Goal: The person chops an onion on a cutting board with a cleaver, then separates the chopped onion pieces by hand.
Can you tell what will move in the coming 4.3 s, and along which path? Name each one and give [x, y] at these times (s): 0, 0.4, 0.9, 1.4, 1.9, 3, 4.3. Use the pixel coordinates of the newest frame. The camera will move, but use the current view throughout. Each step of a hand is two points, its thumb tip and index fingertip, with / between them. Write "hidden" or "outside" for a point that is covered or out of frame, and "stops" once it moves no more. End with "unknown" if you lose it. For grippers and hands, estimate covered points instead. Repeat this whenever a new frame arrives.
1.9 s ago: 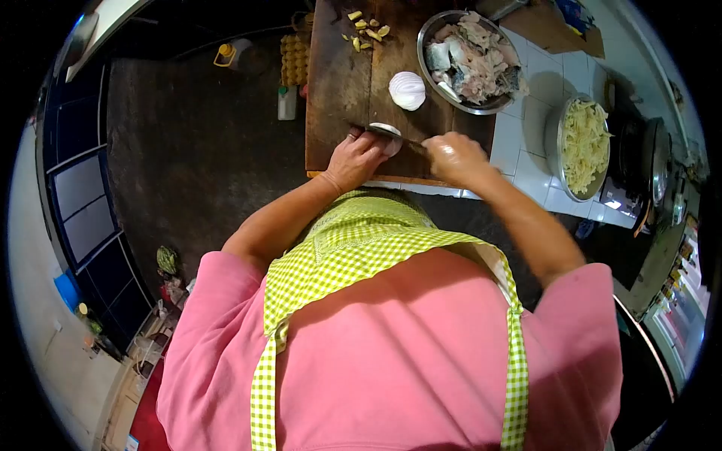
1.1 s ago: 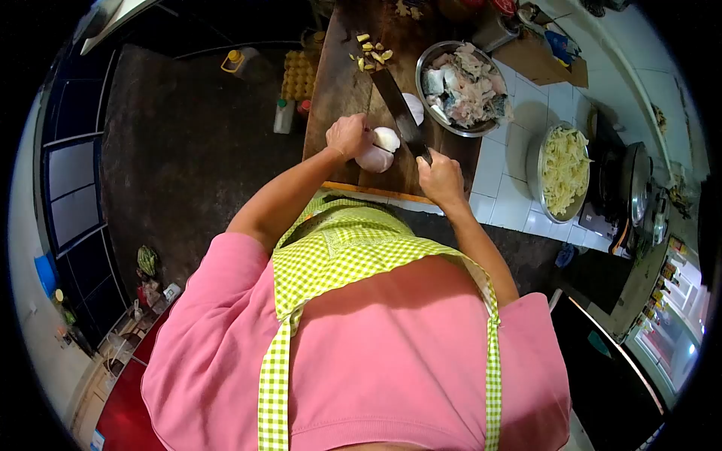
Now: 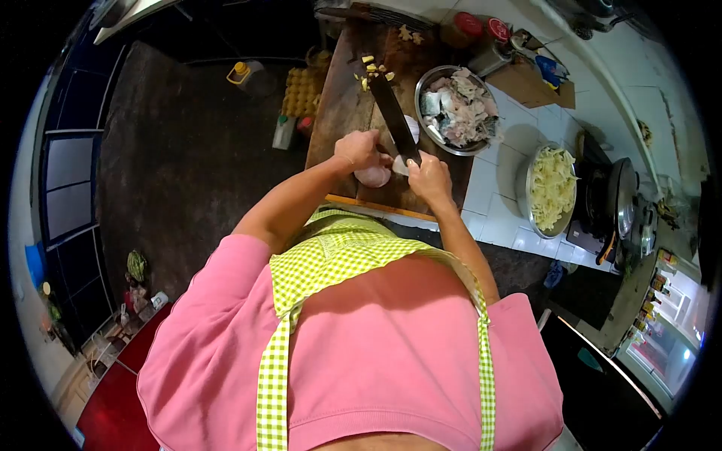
cleaver with wooden handle: [395, 118] [413, 116] [383, 109] [366, 105] [364, 100] [361, 111] [396, 149]
small white onion wedge: [399, 166] [409, 169] [374, 140] [371, 141] [372, 140] [373, 140] [384, 128]
left hand: [385, 154]/[374, 147] [401, 176]/[394, 162] [361, 145]/[358, 150] [361, 147]/[356, 146] [361, 147]/[355, 146] [366, 146]/[360, 143] [362, 183]/[365, 165]
right hand: [410, 161]/[413, 157] [424, 162]/[430, 161] [404, 155]/[405, 144] [395, 148]/[394, 137] [392, 145]/[394, 133] [388, 151]/[390, 143] [428, 193]/[424, 175]

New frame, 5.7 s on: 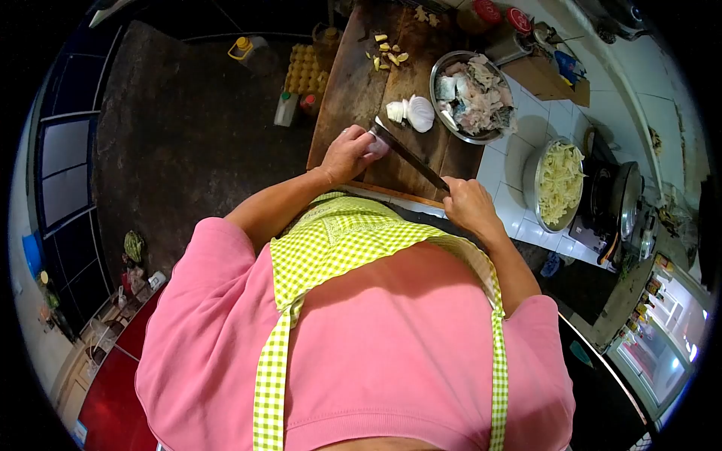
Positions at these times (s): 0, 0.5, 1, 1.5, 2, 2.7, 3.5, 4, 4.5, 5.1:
cleaver with wooden handle: [408, 156] [394, 147] [396, 153] [399, 156] [394, 152] [409, 148] [391, 139] [387, 134] [452, 147] [454, 150]
peeled red onion half: [376, 144] [376, 141] [374, 144] [369, 148] [372, 147] [378, 143] [372, 141] [377, 146] [374, 93] [369, 70]
peeled red onion half: [420, 113] [420, 113] [420, 113] [420, 113] [420, 113] [420, 113] [420, 113] [420, 113] [420, 113] [393, 141]
left hand: [373, 155]/[371, 144] [374, 156]/[370, 144] [367, 158]/[362, 149] [367, 156]/[361, 150] [368, 159]/[367, 142] [378, 160]/[372, 137] [377, 153]/[376, 137] [378, 167]/[376, 139] [382, 110]/[388, 93] [385, 150]/[394, 133]
right hand: [451, 200]/[443, 181] [436, 189]/[430, 178] [433, 201]/[426, 181] [442, 196]/[445, 193] [422, 188]/[414, 173] [434, 195]/[438, 166] [421, 178]/[425, 158] [410, 177]/[415, 165] [447, 198]/[460, 190] [447, 204]/[460, 197]

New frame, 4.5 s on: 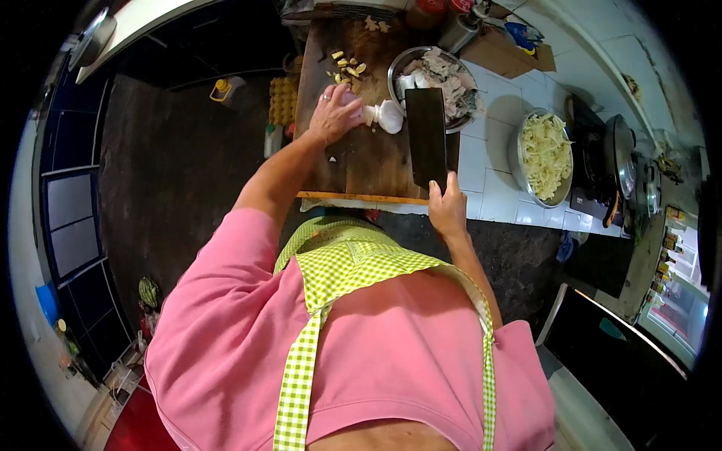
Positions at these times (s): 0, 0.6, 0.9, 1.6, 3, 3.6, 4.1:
cleaver with wooden handle: [426, 135] [428, 136] [399, 132] [388, 131] [357, 158] [347, 159] [381, 131]
peeled red onion half: [351, 105] [347, 86] stops
peeled red onion half: [389, 116] [376, 144] [341, 148] [328, 152] [338, 146] [341, 146] [360, 150]
left hand: [361, 119]/[363, 102] [370, 152]/[374, 135] [336, 147]/[343, 134] [325, 166]/[329, 152] [331, 170]/[340, 159] [335, 177]/[343, 162] [363, 160]/[353, 140]
right hand: [433, 182]/[443, 173] [433, 186]/[444, 178] [419, 178]/[426, 164] [414, 173]/[417, 156] [408, 181]/[393, 166] [395, 186]/[384, 172] [405, 176]/[409, 152]

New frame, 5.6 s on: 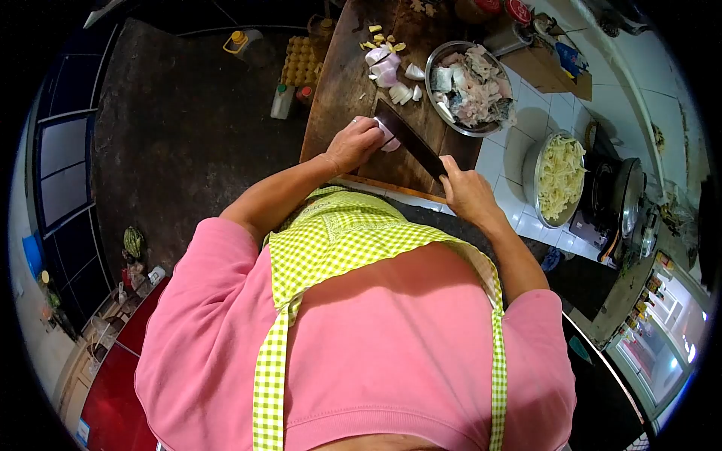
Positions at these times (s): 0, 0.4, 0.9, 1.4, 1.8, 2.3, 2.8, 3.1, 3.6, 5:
cleaver with wooden handle: [408, 138] [388, 131] [422, 148] [470, 125] [480, 131] [499, 147] [490, 70] [425, 20] outside [406, 3]
peeled red onion half: [386, 135] [392, 132] [423, 125] [403, 128] [403, 128] [403, 128] [403, 128] [403, 128] [403, 128] [422, 146]
left hand: [380, 144]/[378, 139] [386, 141]/[385, 139] [399, 137]/[410, 113] [398, 104]/[396, 83] [451, 217]/[490, 156] [443, 227]/[478, 182] [447, 131]/[448, 120] [401, 86]/[396, 73] [363, 16]/[365, 11] [401, 152]/[405, 128]
right hand: [445, 180]/[445, 161] [429, 175]/[426, 157] [462, 177]/[442, 159] [485, 181]/[486, 169] [503, 174]/[488, 177] [507, 191]/[498, 189] [479, 108]/[461, 103] [404, 46]/[394, 46] [410, 86]/[405, 87] [406, 144]/[409, 128]

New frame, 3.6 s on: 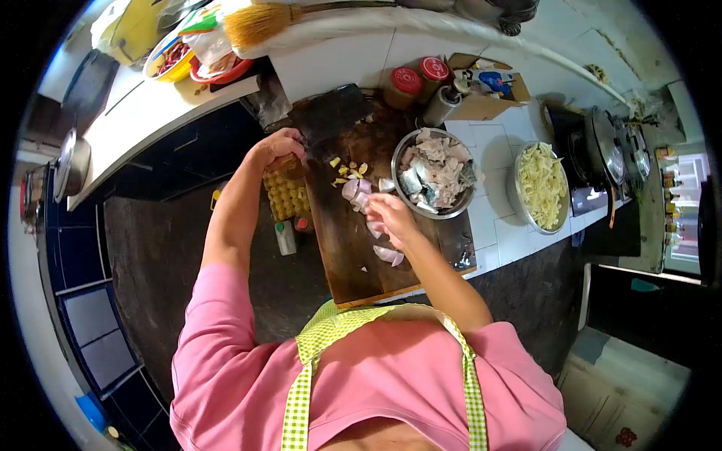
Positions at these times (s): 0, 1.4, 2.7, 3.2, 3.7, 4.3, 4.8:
peeled red onion half: [384, 245] [389, 237] [398, 251] stops
left hand: [305, 155]/[305, 148] [392, 252]/[387, 229] [402, 244]/[400, 241] [388, 236]/[389, 228] [387, 266]/[381, 252] [400, 254]/[398, 238] [395, 245]/[393, 237]
right hand: [371, 200]/[368, 200] [393, 243]/[389, 228] [404, 240]/[401, 239] [415, 238]/[412, 232] [413, 241]/[415, 230] [404, 249]/[401, 241] [401, 242]/[398, 242]

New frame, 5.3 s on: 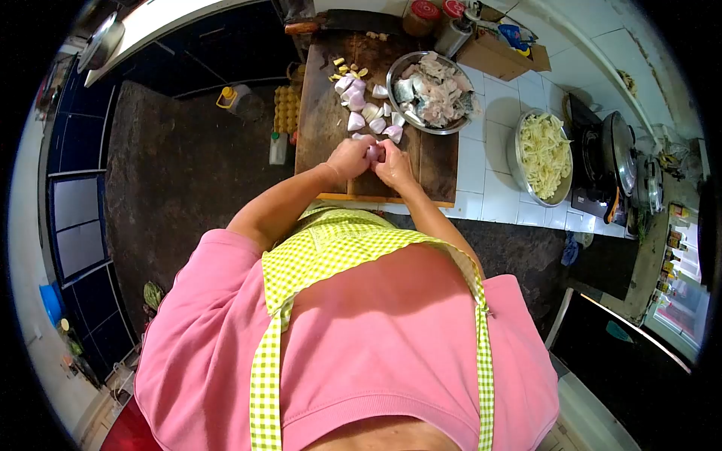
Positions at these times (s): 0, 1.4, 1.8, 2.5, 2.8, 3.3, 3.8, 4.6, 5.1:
peeled red onion half: [375, 151] [376, 147] [384, 144] [383, 145] [385, 149] [380, 138] [374, 128] [375, 138] [382, 136]
left hand: [369, 158]/[373, 144] [375, 137]/[378, 136] [378, 146]/[377, 140] [382, 153]/[377, 156] [382, 151]/[377, 155] [371, 143]/[370, 149] [367, 127]/[369, 127] [377, 138]/[379, 142] [380, 138]/[380, 144]
right hand: [372, 161]/[377, 150] [383, 144]/[379, 142] [392, 142]/[387, 141] [385, 151]/[386, 145] [385, 152]/[384, 145] [400, 147]/[398, 143] [371, 133]/[377, 117] [377, 132]/[376, 131] [383, 139]/[378, 130]

